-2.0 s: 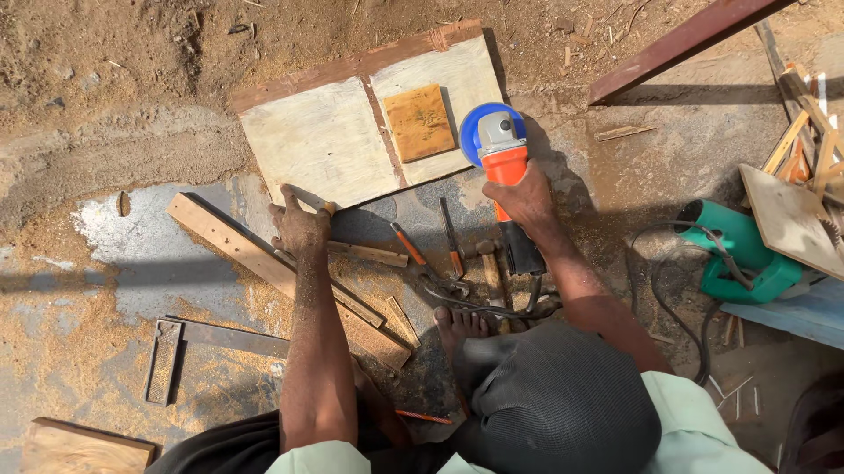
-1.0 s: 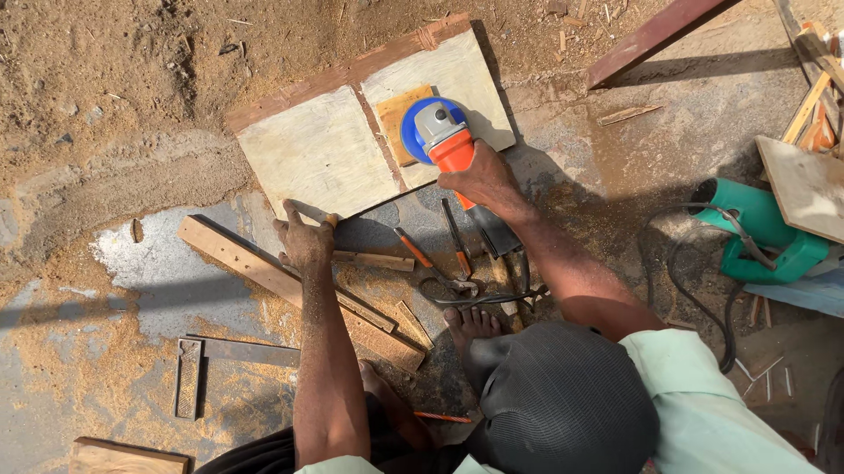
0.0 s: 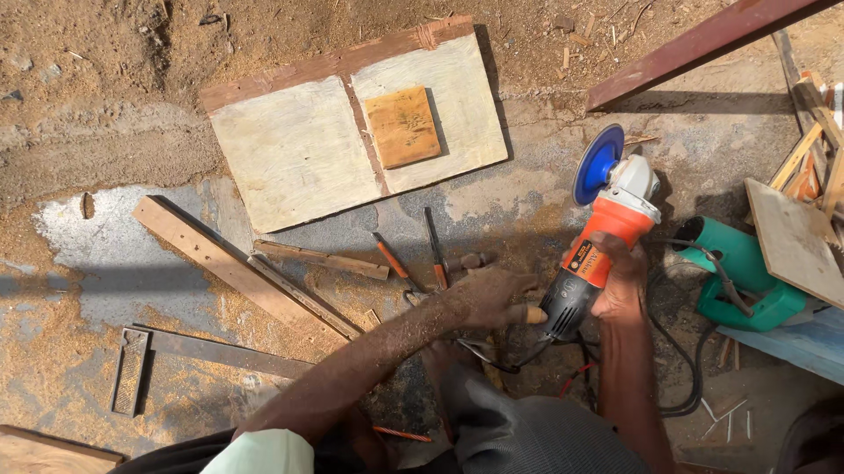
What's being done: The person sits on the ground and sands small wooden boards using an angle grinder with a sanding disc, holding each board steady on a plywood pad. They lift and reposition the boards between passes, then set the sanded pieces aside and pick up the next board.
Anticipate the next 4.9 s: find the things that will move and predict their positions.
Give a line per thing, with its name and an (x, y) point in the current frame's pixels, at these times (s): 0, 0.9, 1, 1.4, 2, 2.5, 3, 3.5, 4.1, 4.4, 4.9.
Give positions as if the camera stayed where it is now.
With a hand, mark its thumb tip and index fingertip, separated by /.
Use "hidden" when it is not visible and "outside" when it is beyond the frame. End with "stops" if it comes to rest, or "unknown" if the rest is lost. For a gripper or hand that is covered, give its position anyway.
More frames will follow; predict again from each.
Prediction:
orange angle grinder with blue sanding disc: (608, 234) (570, 215) (575, 222) (581, 231) (572, 235) (569, 233) (569, 233) (569, 233) (570, 239) (576, 233) (554, 189)
small square orange-brown wooden board: (402, 126) (402, 126) (402, 126) (403, 129) (411, 107) (422, 147) (394, 125) (395, 121) (397, 128) stops
left hand: (541, 318)/(533, 281) (555, 305)/(552, 274) (544, 296)/(540, 264) (421, 175)/(413, 91) (440, 138)/(411, 84) (419, 166)/(420, 166) (397, 144)/(389, 177) (391, 135)/(400, 170) (499, 249)/(493, 247) (562, 320)/(525, 260) (502, 267)/(507, 278)
right hand: (599, 240)/(597, 222) (546, 227)/(555, 215) (559, 244)/(567, 227) (570, 250)/(573, 230) (562, 249)/(588, 238) (453, 148)/(473, 112) (410, 138)/(435, 115) (404, 160)/(405, 112) (557, 253)/(579, 251) (556, 247)/(570, 228) (531, 211)/(552, 169)

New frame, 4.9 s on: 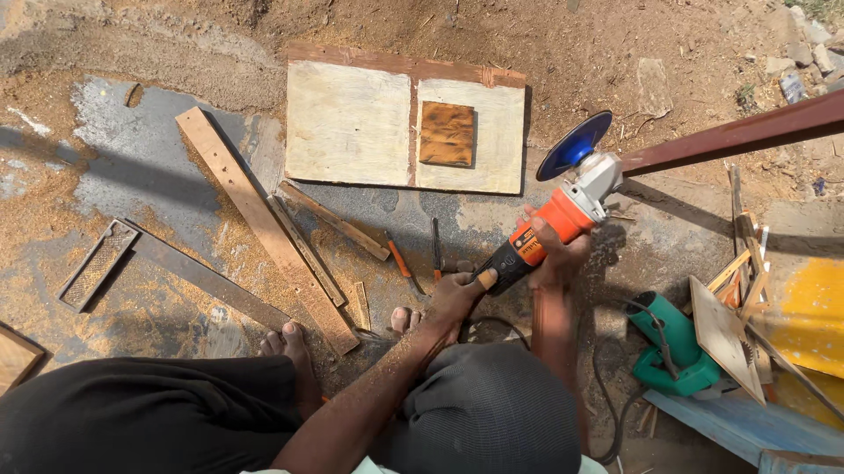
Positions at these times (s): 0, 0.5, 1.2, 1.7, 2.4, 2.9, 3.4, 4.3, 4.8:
orange angle grinder with blue sanding disc: (554, 221) (497, 188) (472, 186) (478, 186) (472, 196) (486, 199) (459, 194) (487, 187) (489, 181)
left hand: (491, 276)/(489, 290) (443, 255)/(447, 263) (505, 234)/(464, 204) (506, 235)/(463, 205) (508, 240)/(454, 204) (513, 248)/(472, 217) (492, 238)/(443, 211) (516, 239)/(467, 196) (514, 238)/(465, 193)
right hand: (539, 223)/(560, 200) (470, 197)/(506, 175) (450, 193)/(487, 178) (450, 196)/(487, 182) (449, 202)/(485, 190) (464, 201)/(494, 187) (433, 199)/(470, 183) (462, 192)/(499, 184) (465, 185)/(501, 178)

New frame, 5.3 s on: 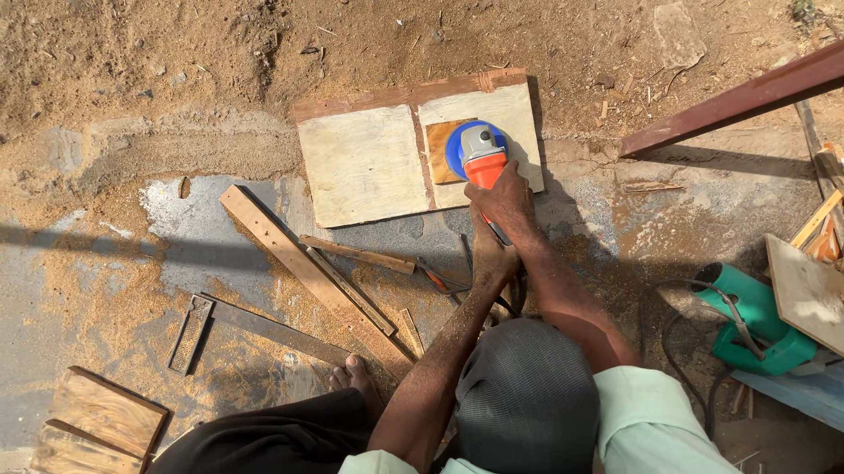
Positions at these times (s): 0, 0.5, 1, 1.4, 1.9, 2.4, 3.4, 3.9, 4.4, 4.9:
orange angle grinder with blue sanding disc: (488, 176) (501, 171) (487, 172) (502, 174) (513, 172) (487, 169) (453, 200) (510, 187) (463, 199) (518, 186)
left hand: (528, 228)/(469, 195) (541, 225)/(488, 188) (528, 225)/(471, 193) (536, 232)/(478, 194) (552, 231)/(488, 195) (531, 227)/(463, 195) (503, 252)/(443, 221) (545, 244)/(485, 210) (509, 247)/(454, 218) (551, 245)/(499, 210)
right hand: (465, 190)/(503, 167) (478, 183)/(512, 166) (465, 187)/(503, 166) (475, 181)/(506, 169) (485, 177)/(523, 153) (461, 178)/(499, 162) (436, 215)/(470, 193) (487, 196)/(517, 180) (446, 213)/(481, 193) (493, 197)/(527, 182)

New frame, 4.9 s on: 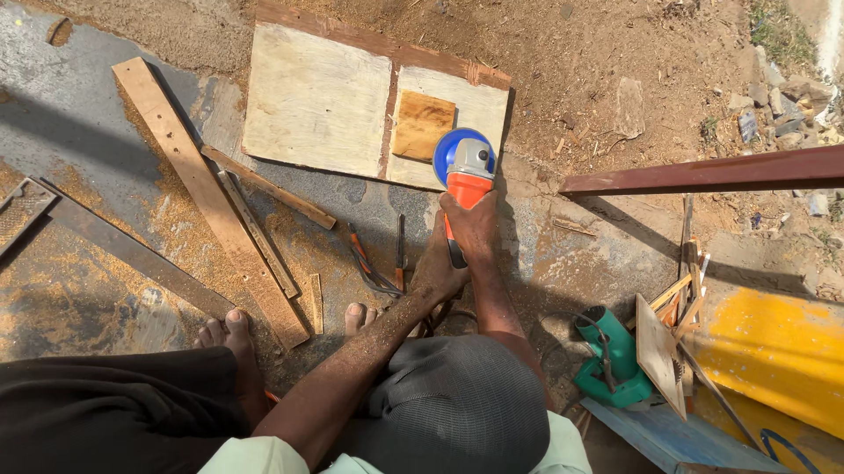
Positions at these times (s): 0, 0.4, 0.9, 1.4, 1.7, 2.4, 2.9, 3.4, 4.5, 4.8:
orange angle grinder with blue sanding disc: (468, 194) (434, 191) (442, 195) (446, 208) (470, 210) (467, 212) (444, 193) (422, 169) (427, 170) (456, 178)
left hand: (483, 258)/(444, 210) (461, 251)/(413, 206) (465, 257)/(423, 213) (469, 265)/(436, 222) (485, 275)/(443, 221) (479, 274)/(441, 220) (465, 258)/(425, 202) (445, 237)/(399, 184) (454, 239)/(408, 184) (473, 246)/(436, 188)
right hand: (441, 195)/(474, 193) (412, 196)/(449, 189) (418, 198)/(451, 192) (425, 209)/(454, 201) (445, 207)/(468, 199) (443, 211)/(476, 211) (422, 197)/(456, 196) (397, 176)/(437, 169) (403, 179)/(448, 169) (430, 180)/(467, 176)

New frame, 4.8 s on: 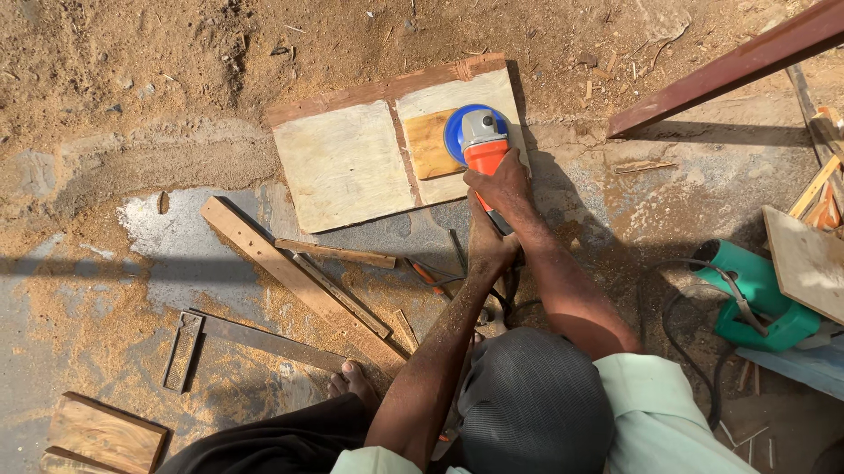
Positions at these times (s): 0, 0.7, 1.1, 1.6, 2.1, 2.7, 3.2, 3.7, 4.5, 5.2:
orange angle grinder with blue sanding disc: (489, 163) (469, 159) (499, 161) (478, 156) (459, 175) (508, 166) (463, 202) (527, 189) (513, 183) (482, 207)
left hand: (530, 223)/(474, 181) (515, 216)/(454, 183) (537, 226)/(474, 184) (530, 211)/(458, 182) (514, 228)/(447, 197) (549, 230)/(485, 191) (511, 252)/(445, 225) (559, 250)/(496, 207) (546, 247)/(484, 200) (523, 265)/(461, 225)
right hand: (465, 176)/(503, 154) (445, 175)/(489, 146) (469, 166)/(500, 150) (453, 171)/(493, 145) (440, 189)/(475, 164) (487, 176)/(517, 143) (437, 215)/(474, 187) (500, 194)/(515, 184) (488, 192)/(523, 177) (459, 219)/(503, 196)

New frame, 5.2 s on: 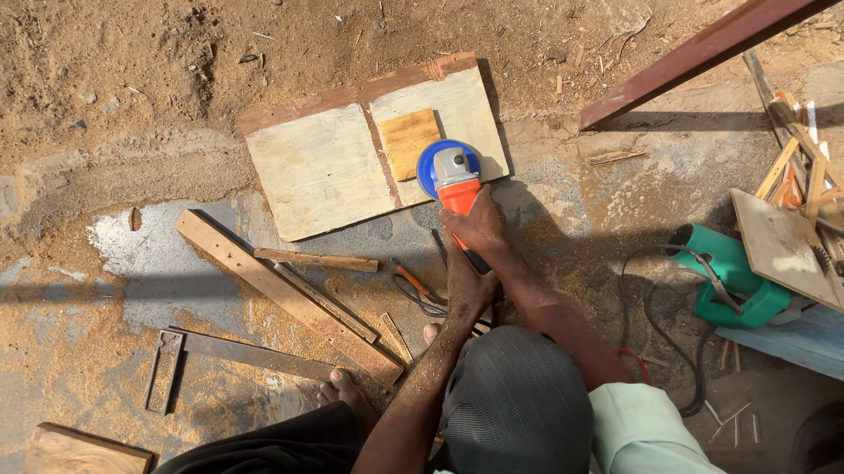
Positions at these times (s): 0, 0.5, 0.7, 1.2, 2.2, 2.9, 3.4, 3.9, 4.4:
orange angle grinder with blue sanding disc: (462, 203) (471, 206) (450, 195) (494, 155) (423, 158) (559, 176) (550, 203) (565, 196) hidden
left hand: (505, 258)/(442, 222) (512, 258)/(454, 221) (497, 245)/(434, 220) (531, 219)/(468, 180) (485, 207)/(418, 185) (549, 280)/(539, 240) (574, 269)/(539, 242) (432, 219)/(428, 214) (183, 262)/(178, 263)
right hand: (440, 216)/(482, 190) (447, 213)/(483, 192) (430, 211)/(462, 187) (466, 161)/(499, 143) (404, 176)/(439, 150) (549, 174)/(546, 168) (532, 216)/(541, 205) (557, 210)/(556, 197) (382, 190)/(391, 181)

